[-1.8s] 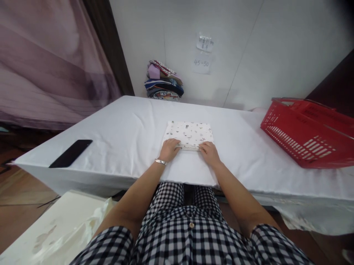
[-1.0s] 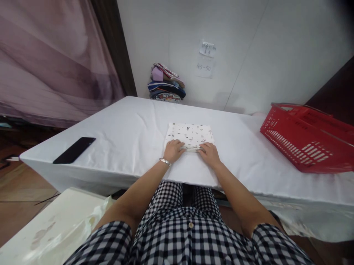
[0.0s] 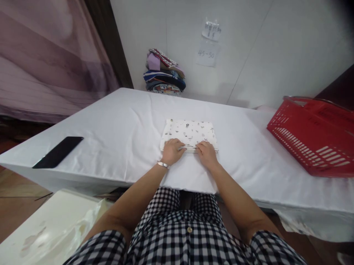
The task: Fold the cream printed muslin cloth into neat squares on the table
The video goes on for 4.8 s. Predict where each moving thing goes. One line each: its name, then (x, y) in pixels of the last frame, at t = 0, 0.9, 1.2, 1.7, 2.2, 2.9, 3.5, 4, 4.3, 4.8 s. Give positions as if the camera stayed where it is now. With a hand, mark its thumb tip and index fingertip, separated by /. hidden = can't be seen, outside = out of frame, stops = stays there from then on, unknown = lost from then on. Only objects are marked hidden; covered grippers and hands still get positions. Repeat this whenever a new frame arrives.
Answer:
cream printed muslin cloth: (189, 135) (189, 135) (189, 135) (188, 137) (189, 137) (190, 134) (190, 134) (190, 134) (190, 136) (199, 136)
left hand: (185, 148)/(185, 146) (185, 150)/(185, 149) (185, 150)/(185, 149) (175, 151)/(177, 150) (186, 149)/(186, 141) (181, 142)/(182, 141) (180, 139)/(177, 133) (177, 134)/(171, 128) (171, 133)/(167, 128) (171, 142)/(169, 133)
right hand: (197, 148)/(194, 147) (198, 151)/(195, 148) (198, 150)/(195, 148) (204, 151)/(200, 149) (207, 152)/(203, 151) (188, 147)/(189, 140) (198, 135)/(201, 129) (202, 136)/(204, 129) (209, 144)/(209, 137) (200, 144)/(198, 138)

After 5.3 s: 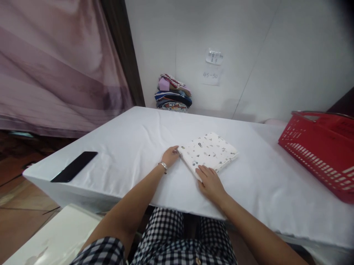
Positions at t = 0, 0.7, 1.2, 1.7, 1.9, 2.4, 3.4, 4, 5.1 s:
cream printed muslin cloth: (207, 153) (208, 153) (211, 154) (210, 153) (207, 151) (204, 150) (204, 151) (202, 156) (200, 155)
left hand: (177, 154)/(179, 146) (175, 149)/(178, 145) (198, 164)/(199, 157) (210, 185)/(210, 170) (206, 179)/(211, 172) (185, 163)/(190, 156) (183, 156)/(188, 155) (193, 172)/(198, 165) (201, 175)/(203, 173)
right hand: (200, 181)/(195, 170) (200, 180)/(194, 171) (201, 184)/(198, 174) (218, 160)/(214, 161) (228, 150)/(228, 145) (225, 169)/(222, 163) (208, 177)/(201, 170) (211, 180)/(205, 174) (209, 180)/(204, 176)

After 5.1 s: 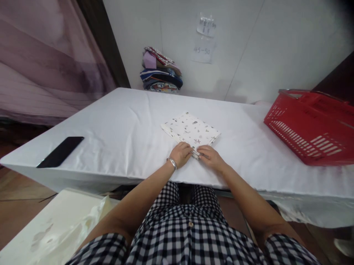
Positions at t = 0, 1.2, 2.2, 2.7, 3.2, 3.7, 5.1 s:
left hand: (192, 152)/(194, 151) (194, 161)/(197, 156) (186, 144)/(189, 142) (168, 131)/(171, 130) (166, 133)/(173, 131) (164, 132)/(168, 132) (190, 147)/(190, 138)
right hand: (199, 155)/(195, 153) (199, 152)/(196, 151) (198, 157)/(195, 154) (198, 158)/(193, 153) (198, 159)/(193, 153) (198, 158)/(193, 153) (173, 123)/(175, 118)

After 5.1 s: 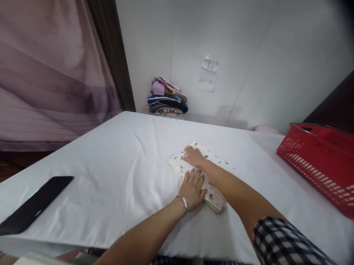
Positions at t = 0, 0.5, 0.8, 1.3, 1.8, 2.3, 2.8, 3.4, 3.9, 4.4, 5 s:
cream printed muslin cloth: (202, 171) (202, 171) (201, 169) (202, 168) (207, 164) (210, 171) (210, 169) (204, 167) stops
left hand: (206, 190)/(204, 176) (205, 189)/(203, 176) (205, 188)/(204, 175) (212, 201)/(215, 188) (185, 179)/(195, 175) (187, 178)/(189, 178) (190, 174)/(189, 176) (188, 177)/(190, 179) stops
right hand: (183, 156)/(185, 148) (192, 160)/(193, 151) (218, 168)/(218, 159) (227, 169)/(226, 164) (230, 180)/(231, 185) (228, 187)/(225, 177) (212, 168)/(208, 169) (190, 146)/(191, 147) (190, 144)/(189, 145) (191, 140)/(192, 143) (188, 141)/(189, 139)

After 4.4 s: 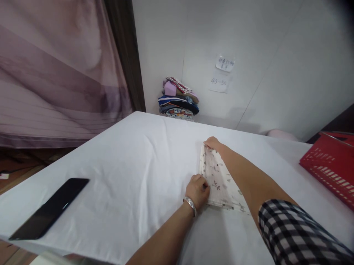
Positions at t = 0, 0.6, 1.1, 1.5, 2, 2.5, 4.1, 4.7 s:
cream printed muslin cloth: (221, 177) (221, 176) (221, 177) (220, 176) (221, 177) (221, 174) (227, 176) (233, 198)
left hand: (205, 187)/(207, 190) (205, 188)/(207, 190) (206, 188)/(207, 189) (206, 187)/(207, 190) (206, 187)/(207, 189) (205, 186)/(207, 188) (202, 181)/(198, 174) (247, 244)/(254, 220)
right hand: (205, 144)/(206, 147) (201, 145)/(202, 143) (206, 138)/(204, 140) (202, 146)/(200, 148) (201, 150)/(203, 147) (197, 157)/(200, 151) (251, 197)/(251, 185) (263, 229)/(258, 205)

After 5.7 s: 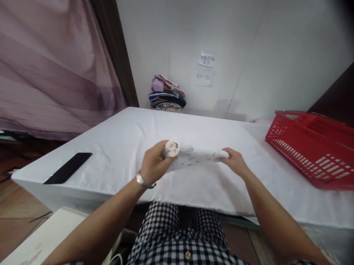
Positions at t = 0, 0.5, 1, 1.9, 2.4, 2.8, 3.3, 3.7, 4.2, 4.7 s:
cream printed muslin cloth: (194, 155) (188, 154) stops
left hand: (174, 153)/(175, 146) (173, 139)/(168, 142) (172, 147)/(166, 141) (178, 163)/(179, 161) (180, 160)/(181, 161) (180, 161)/(182, 163) (180, 164)/(181, 165) (185, 169)/(185, 158) (182, 152)/(179, 147) (179, 153)/(175, 146)
right hand: (220, 157)/(219, 154) (210, 140)/(216, 136) (206, 149)/(208, 141) (210, 162)/(206, 162) (209, 163)/(205, 161) (211, 162)/(208, 162) (211, 165)/(207, 166) (207, 159)/(205, 163) (191, 159)/(191, 153) (198, 149)/(202, 143)

